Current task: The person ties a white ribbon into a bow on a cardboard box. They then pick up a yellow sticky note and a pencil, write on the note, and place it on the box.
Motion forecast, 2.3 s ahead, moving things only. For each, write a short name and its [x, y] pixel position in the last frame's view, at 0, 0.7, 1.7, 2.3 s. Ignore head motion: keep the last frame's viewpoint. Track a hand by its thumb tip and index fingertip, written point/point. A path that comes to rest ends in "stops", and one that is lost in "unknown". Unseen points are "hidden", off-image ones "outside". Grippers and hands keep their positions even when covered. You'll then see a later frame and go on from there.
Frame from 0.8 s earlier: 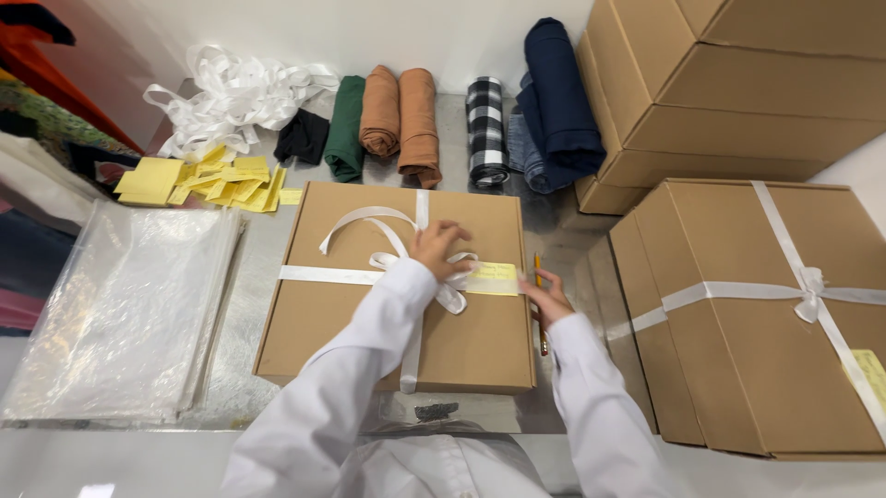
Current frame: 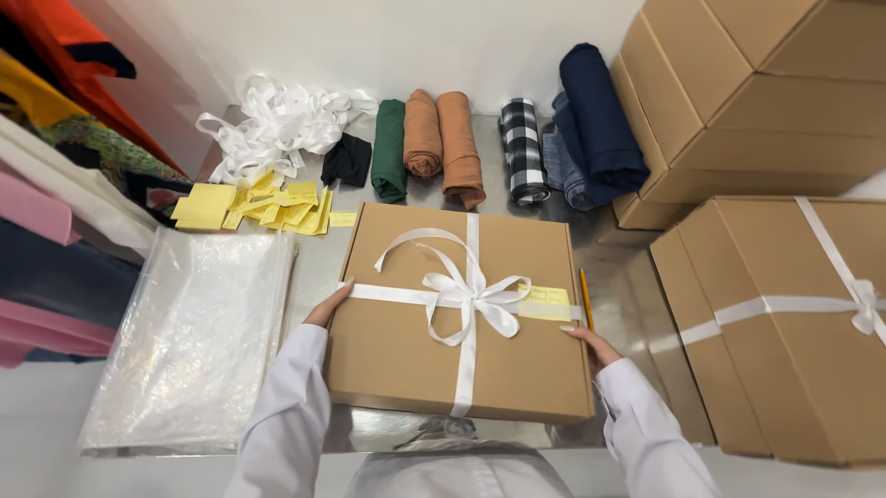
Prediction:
cardboard box with white ribbon bow and yellow note: [460, 307] [650, 295] [861, 297] outside
left hand: [365, 276]/[359, 284] [464, 224]/[487, 234] [702, 210]/[671, 209] [730, 248]/[694, 243]
right hand: [562, 323]/[556, 329] [818, 431]/[787, 414] outside outside

